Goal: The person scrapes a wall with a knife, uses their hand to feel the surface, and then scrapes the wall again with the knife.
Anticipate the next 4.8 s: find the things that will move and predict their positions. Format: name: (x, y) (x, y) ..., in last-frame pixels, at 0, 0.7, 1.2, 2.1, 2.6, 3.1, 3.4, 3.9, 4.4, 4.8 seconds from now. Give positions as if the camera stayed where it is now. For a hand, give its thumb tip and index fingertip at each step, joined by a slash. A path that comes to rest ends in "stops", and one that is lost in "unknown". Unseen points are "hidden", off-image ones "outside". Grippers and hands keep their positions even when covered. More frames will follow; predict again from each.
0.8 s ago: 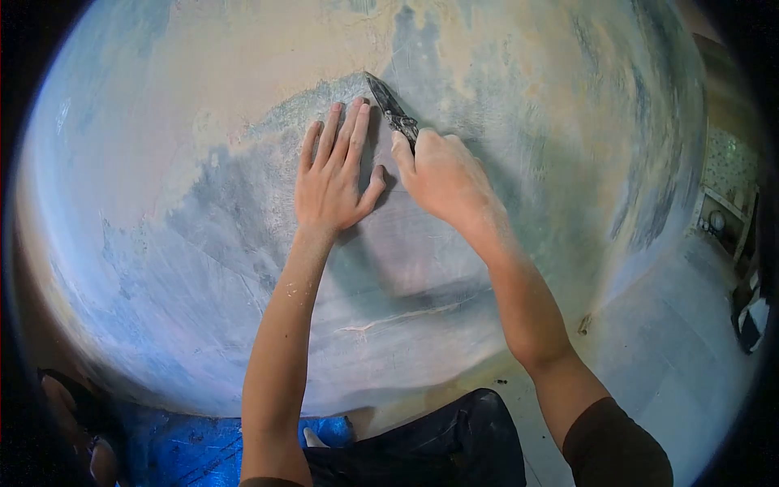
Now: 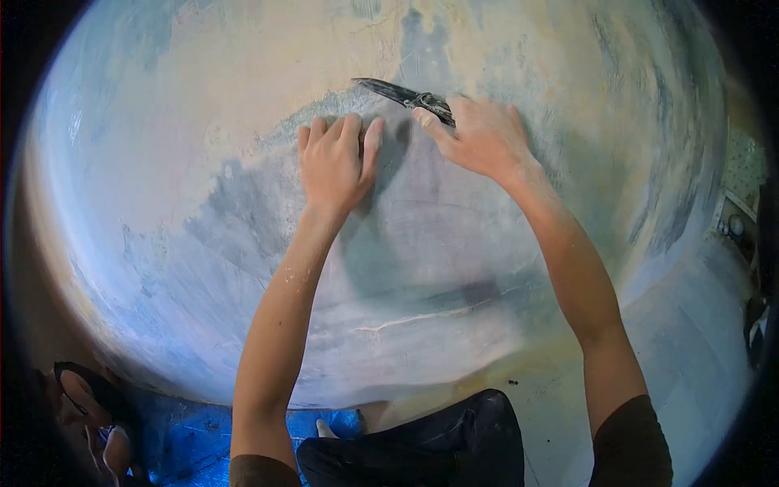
black folding knife: (411, 99) (427, 101) (414, 94) (411, 95) (409, 95) (409, 95) (408, 94) (409, 94) (409, 95) (411, 83)
left hand: (374, 129)/(357, 140) (424, 156)/(421, 89) (420, 153)/(401, 89) (415, 153)/(395, 93) (405, 156)/(389, 98) (405, 156)/(390, 99) (407, 154)/(389, 96) (408, 156)/(390, 97) (411, 154)/(390, 95) (414, 144)/(388, 83)
right hand: (422, 115)/(457, 123) (422, 113)/(456, 108) (421, 111)/(459, 108) (414, 113)/(456, 111) (413, 113)/(455, 112) (413, 112)/(454, 111) (413, 113)/(455, 111) (413, 111)/(455, 113) (414, 111)/(455, 112) (410, 101)/(450, 109)

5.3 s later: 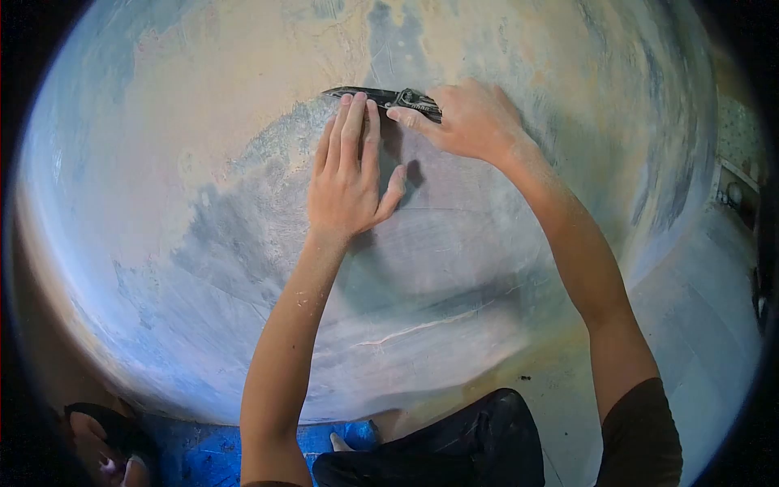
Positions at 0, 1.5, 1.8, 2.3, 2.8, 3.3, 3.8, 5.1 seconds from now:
black folding knife: (391, 99) (383, 81) (394, 101) (392, 101) (394, 102) stops
left hand: (400, 165)/(371, 101) (406, 152)/(362, 87) (405, 166)/(376, 101) (401, 163)/(375, 100) (406, 169)/(378, 104) stops
right hand: (397, 116)/(440, 116) (384, 106)/(427, 110) (395, 122)/(439, 122) (394, 121)/(439, 125) (396, 124)/(442, 124) (399, 126)/(442, 126) (398, 123)/(444, 127) (401, 125)/(446, 131)

